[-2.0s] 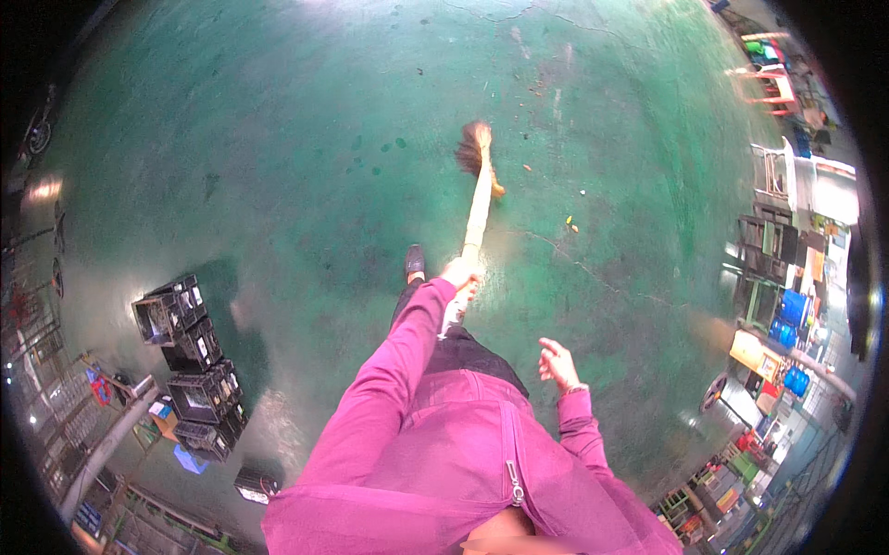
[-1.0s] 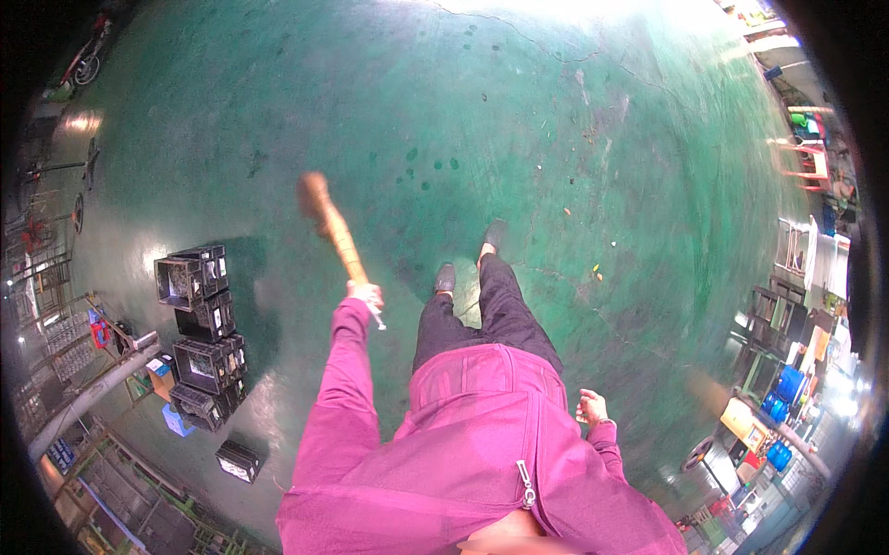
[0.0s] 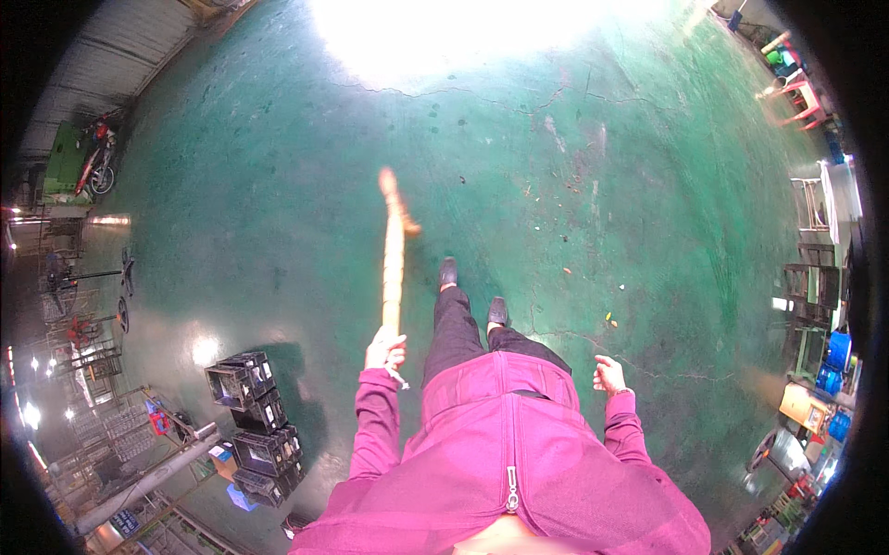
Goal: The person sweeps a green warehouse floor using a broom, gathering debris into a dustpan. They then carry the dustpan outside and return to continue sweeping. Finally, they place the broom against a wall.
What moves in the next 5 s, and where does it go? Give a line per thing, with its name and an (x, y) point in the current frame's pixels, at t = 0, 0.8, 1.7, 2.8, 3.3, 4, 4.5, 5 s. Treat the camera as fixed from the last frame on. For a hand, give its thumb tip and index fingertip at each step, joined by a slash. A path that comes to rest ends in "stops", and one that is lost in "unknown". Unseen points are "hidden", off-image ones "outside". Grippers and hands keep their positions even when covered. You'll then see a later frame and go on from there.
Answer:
straw broom with yellow wrapped handle: (394, 250) (416, 171) (466, 210) (533, 395) (575, 251) (568, 262) (622, 364) (600, 426)
left hand: (403, 340)/(393, 332) (423, 243)/(414, 237) (423, 273)/(417, 263) (494, 375)/(496, 370) (526, 231)/(533, 227) (518, 257)/(525, 253) (559, 338)/(580, 330) (575, 422)/(578, 415)
right hand: (599, 367)/(597, 357) (571, 352)/(570, 345) (494, 420)/(496, 412) (463, 437)/(468, 430) (426, 423)/(431, 417) (465, 427)/(470, 420) (473, 440)/(476, 434) (459, 488)/(460, 483)

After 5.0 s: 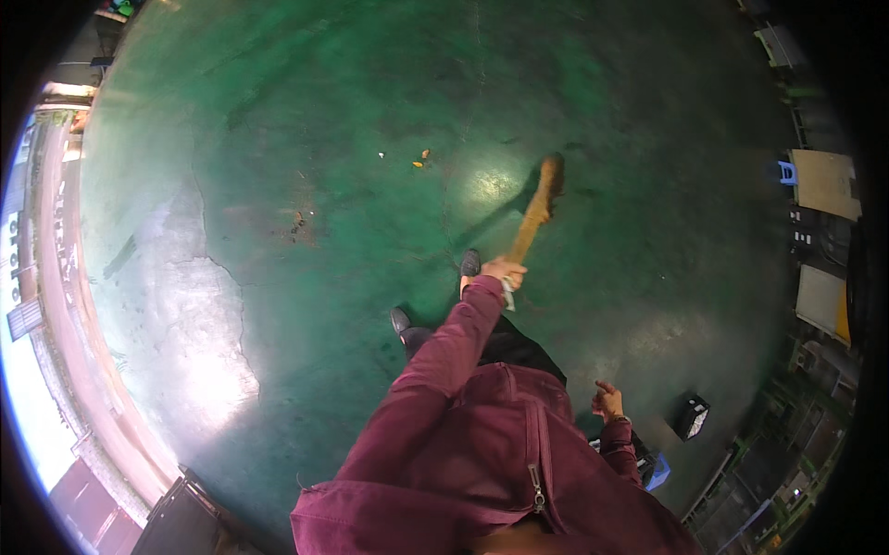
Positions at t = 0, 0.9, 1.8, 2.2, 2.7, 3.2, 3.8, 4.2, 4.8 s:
straw broom with yellow wrapped handle: (532, 222) (398, 140) (393, 69) (327, 100) outside (330, 25) (257, 110) (215, 42) (209, 109)
left hand: (523, 269)/(515, 260) (406, 254)/(396, 230) (395, 128)/(395, 132) (369, 128)/(359, 134) outside (352, 46)/(349, 50) (316, 88)/(309, 98) (260, 18)/(255, 33) (249, 81)/(251, 87)
right hand: (599, 390)/(597, 382) (595, 306)/(588, 300) (634, 138)/(625, 136) (629, 93)/(619, 90) (554, 24)/(544, 26) outside/(512, 1) outside outside outside

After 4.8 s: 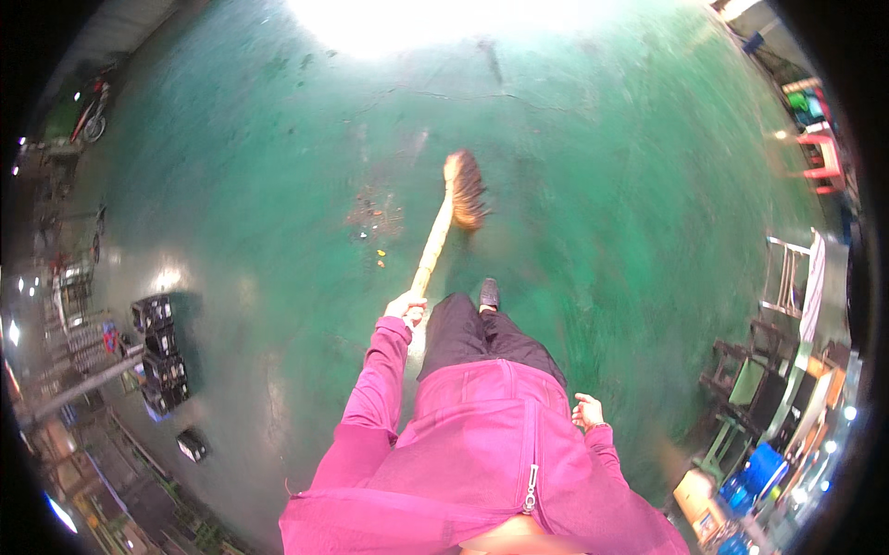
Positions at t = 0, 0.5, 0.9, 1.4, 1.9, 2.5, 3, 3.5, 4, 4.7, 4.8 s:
straw broom with yellow wrapped handle: (442, 226) (421, 175) (462, 80) (369, 203) (370, 229) (351, 266) (342, 285) (349, 350) (410, 421) (309, 266) (303, 277)
left hand: (425, 300)/(421, 296) (418, 275)/(415, 252) (482, 103)/(477, 110) (398, 256)/(402, 255) (433, 317)/(413, 307) (380, 326)/(374, 322) (377, 356)/(362, 337) (421, 422)/(396, 412) (443, 394)/(446, 399) (361, 258)/(357, 263) (358, 275)/(357, 282)
right hand: (582, 405)/(577, 395) (585, 292)/(579, 282) (609, 252)/(602, 245) (612, 185)/(600, 182) (593, 180)/(579, 178) (583, 192)/(571, 188) (540, 189)/(527, 185) (478, 168)/(470, 172) (363, 148)/(361, 156) (384, 106)/(381, 116) (378, 110)/(375, 119)

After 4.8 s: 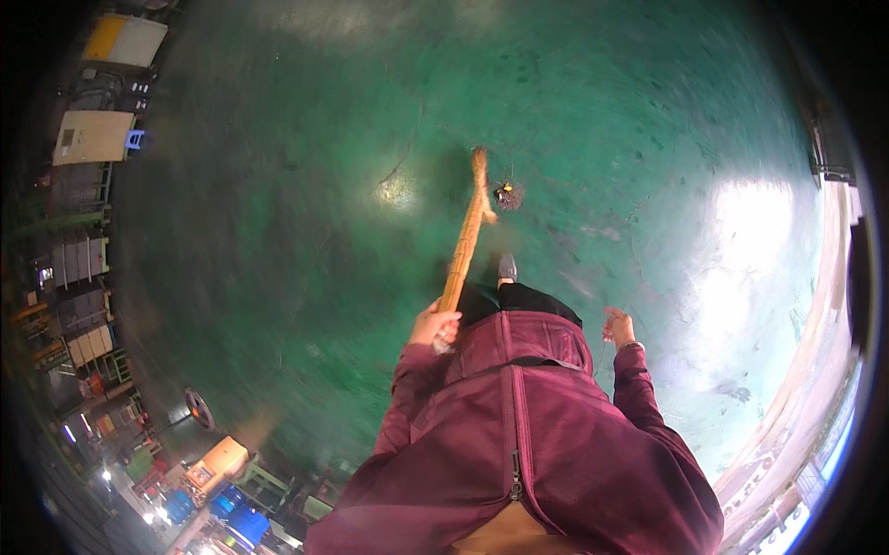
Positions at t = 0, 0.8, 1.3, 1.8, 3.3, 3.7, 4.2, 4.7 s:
straw broom with yellow wrapped handle: (469, 232) (408, 125) (452, 164) (462, 190) (450, 138) (469, 107) (546, 138) (556, 168)
left hand: (457, 315)/(452, 295) (404, 181)/(398, 177) (416, 247)/(412, 222) (400, 260)/(398, 234) (395, 189)/(406, 173) (390, 135)/(410, 112) (481, 134)/(486, 128) (470, 207)/(481, 184)
right hand: (611, 320)/(606, 308) (565, 366)/(564, 355) (575, 319)/(573, 305) (573, 340)/(572, 327) (498, 269)/(499, 258) (479, 335)/(487, 324) (461, 399)/(467, 390) (514, 375)/(520, 364)

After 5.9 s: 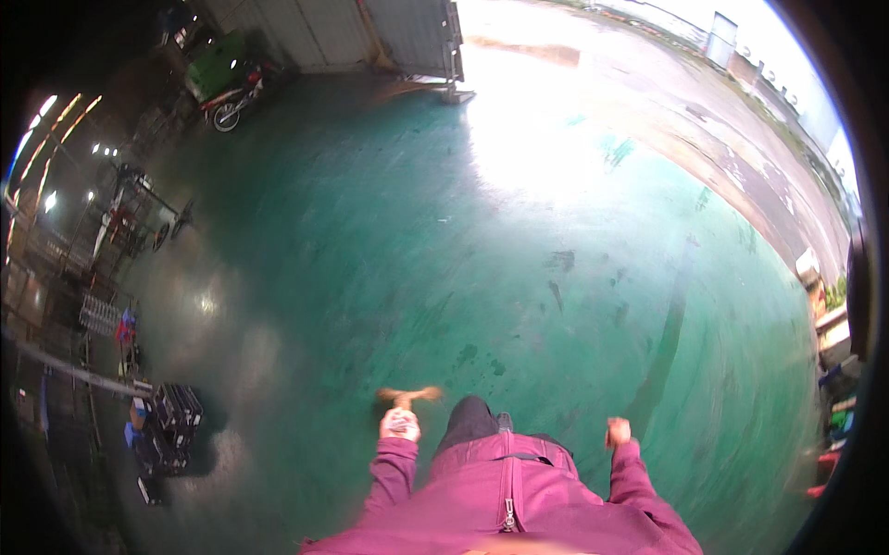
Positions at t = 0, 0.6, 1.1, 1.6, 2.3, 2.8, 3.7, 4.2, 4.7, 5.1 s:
straw broom with yellow wrapped handle: (403, 402) (358, 191) (418, 73) (404, 59) (400, 42) (407, 50) (414, 55) stops
left hand: (397, 406)/(392, 412) (356, 181)/(354, 188) (404, 88)/(408, 88) (402, 63)/(402, 65) (395, 44)/(395, 45) (402, 51)/(401, 52) (416, 49)/(416, 49) stops
right hand: (605, 427)/(607, 434) (564, 331)/(568, 330) (550, 151)/(549, 148) (509, 124)/(510, 126) (485, 46)/(490, 46) (457, 29)/(463, 34) (453, 52)/(452, 51) (456, 47)/(456, 46) (468, 49)/(467, 50) (471, 47)/(471, 47)

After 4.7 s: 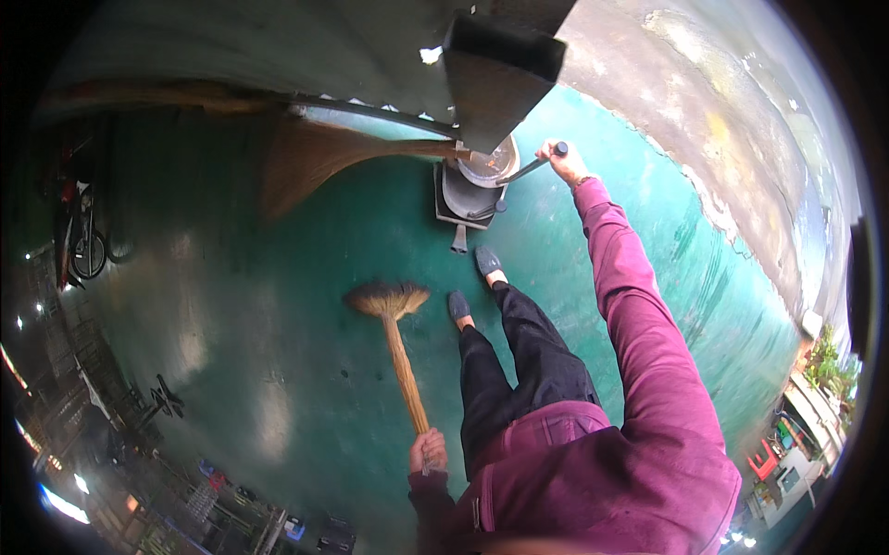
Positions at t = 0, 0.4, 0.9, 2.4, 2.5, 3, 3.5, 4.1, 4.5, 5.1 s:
straw broom with yellow wrapped handle: (400, 358) (407, 355) (415, 360) (524, 361) (523, 360) (520, 371) (541, 416) (660, 402) (632, 409) (578, 471)
long-handled gray dustpan: (493, 162) (498, 159) (517, 151) (724, 156) (721, 155) (729, 149) (645, 130) (536, 156) (564, 143) hidden
left hand: (429, 433)/(426, 438) (431, 436)/(434, 434) (446, 439)/(450, 437) (531, 383)/(540, 383) (529, 377)/(538, 376) (527, 385)/(529, 395) (555, 422)/(566, 427) (618, 438)/(611, 435) (631, 444)/(630, 445) (593, 478)/(594, 478)
right hand: (540, 150)/(537, 153) (550, 131)/(550, 132) (555, 172)/(545, 164) (777, 172)/(780, 173) (773, 181)/(771, 181) (779, 203)/(772, 199) (691, 111)/(699, 116) (584, 114)/(588, 116) (589, 133)/(586, 133) (460, 304)/(460, 300)

